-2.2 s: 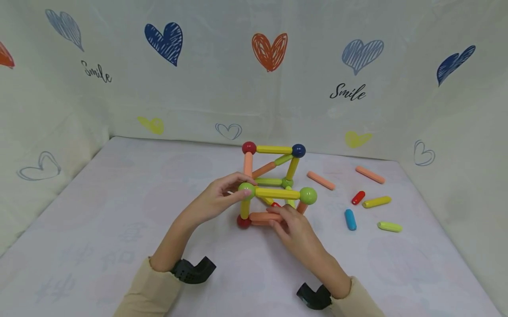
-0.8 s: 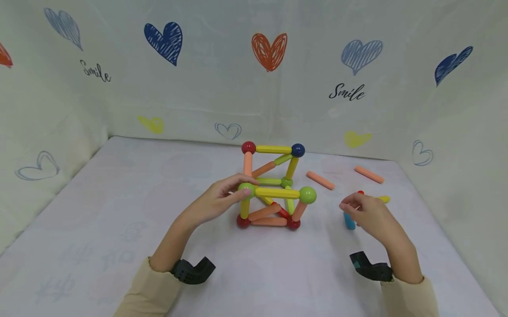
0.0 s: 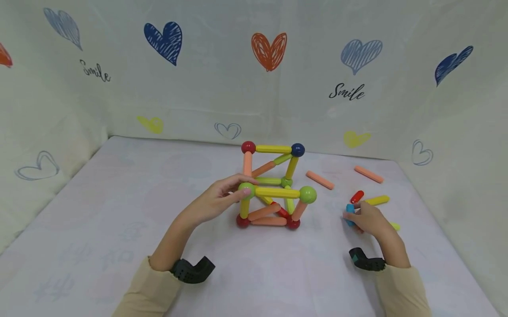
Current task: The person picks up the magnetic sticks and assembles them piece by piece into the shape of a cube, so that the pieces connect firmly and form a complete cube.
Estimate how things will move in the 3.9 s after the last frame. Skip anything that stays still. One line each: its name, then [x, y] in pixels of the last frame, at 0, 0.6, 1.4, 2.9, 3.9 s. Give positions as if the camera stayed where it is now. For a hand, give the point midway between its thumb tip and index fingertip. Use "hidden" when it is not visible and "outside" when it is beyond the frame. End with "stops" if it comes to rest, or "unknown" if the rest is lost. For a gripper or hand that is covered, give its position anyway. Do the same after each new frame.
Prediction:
short blue magnetic stick: [350, 214] [310, 211] [290, 206] stops
right hand: [348, 216] [302, 215] [284, 208] [287, 210] [301, 221]

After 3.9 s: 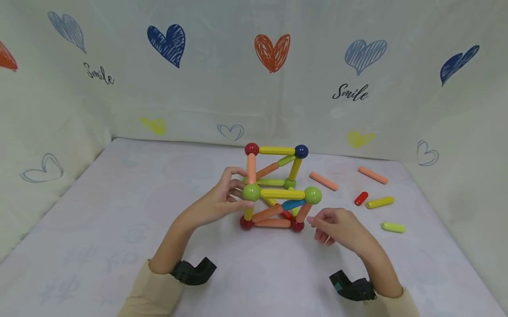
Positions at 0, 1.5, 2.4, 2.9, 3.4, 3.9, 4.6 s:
magnetic stick and ball cube frame: [278, 187] [274, 194] [274, 194] [279, 189] [277, 177] stops
long orange magnetic stick: [268, 213] [244, 206] [244, 206] hidden hidden hidden hidden
short blue magnetic stick: [294, 204] [254, 213] [254, 213] hidden hidden hidden hidden
left hand: [248, 191] [234, 186] [263, 247] [249, 231] [246, 204] stops
right hand: [305, 222] [266, 237] [304, 208] [301, 215] [295, 206] [296, 206] [357, 197]

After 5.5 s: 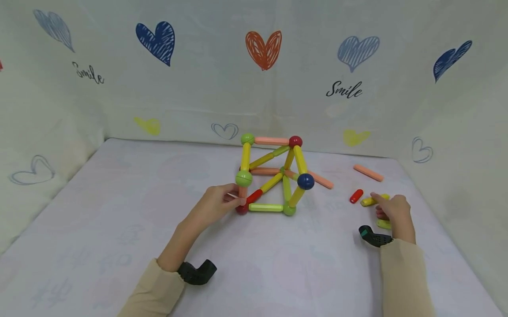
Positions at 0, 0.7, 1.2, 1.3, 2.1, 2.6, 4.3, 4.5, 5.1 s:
long yellow magnetic stick: [375, 200] [378, 204] [349, 205] [330, 216] [261, 204] stops
short red magnetic stick: [356, 195] [356, 195] [356, 195] [356, 195] [356, 195] [356, 195] [357, 195] [356, 196] [356, 185]
left hand: [242, 199] [242, 201] [242, 201] [242, 201] [243, 203] [244, 204] [249, 207] stops
right hand: [383, 201] [387, 198] [350, 202] [329, 212] [264, 204] [263, 203] [356, 193] [360, 191] [354, 180]

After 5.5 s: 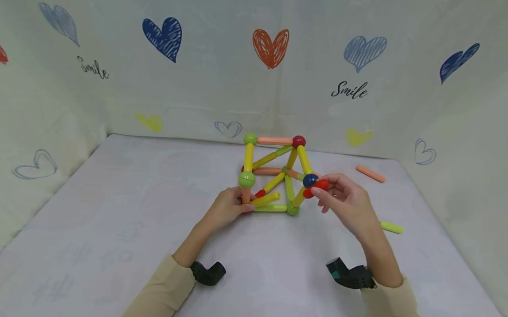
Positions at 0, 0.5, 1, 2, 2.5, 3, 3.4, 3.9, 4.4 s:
long yellow magnetic stick: [266, 200] [265, 200] [266, 200] [265, 200] [265, 200] [266, 201] [268, 210] stops
short red magnetic stick: [317, 188] [290, 192] [288, 191] [289, 191] [290, 191] [290, 190] [293, 199] stops
left hand: [249, 208] [251, 206] [252, 205] [250, 207] [251, 206] [252, 207] [252, 218] [235, 202] [248, 191]
right hand: [315, 187] [290, 192] [288, 192] [289, 193] [311, 181] [307, 183] [313, 184] [337, 182] [338, 188]

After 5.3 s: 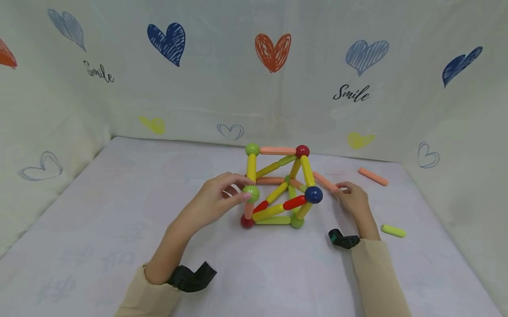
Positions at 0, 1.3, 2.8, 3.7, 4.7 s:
long orange magnetic stick: [326, 183] [283, 194] [284, 196] [284, 196] [281, 201]
long orange magnetic stick: [373, 177] [373, 177] [374, 177] [373, 175] [331, 166]
left hand: [248, 193] [251, 194] [256, 195] [256, 199] [253, 204]
right hand: [335, 189] [296, 197] [388, 183] [382, 180] [344, 165]

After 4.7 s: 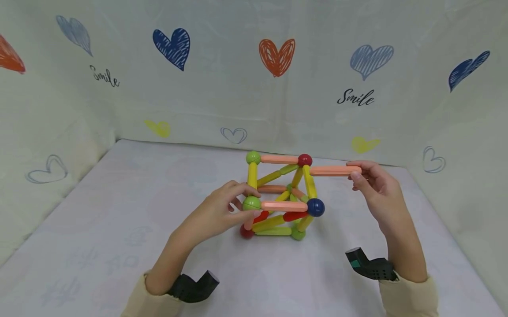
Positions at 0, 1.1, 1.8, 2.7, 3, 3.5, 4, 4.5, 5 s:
long orange magnetic stick: [335, 171] [275, 184] stops
short lime green magnetic stick: [396, 237] [396, 237] hidden [397, 238] [392, 231] [368, 193] [336, 171] [314, 159] [304, 157]
left hand: [256, 208] [260, 199] stops
right hand: [348, 169] [286, 174] [356, 188] [395, 240] [391, 234] [366, 197] [332, 173] [312, 156] [303, 153]

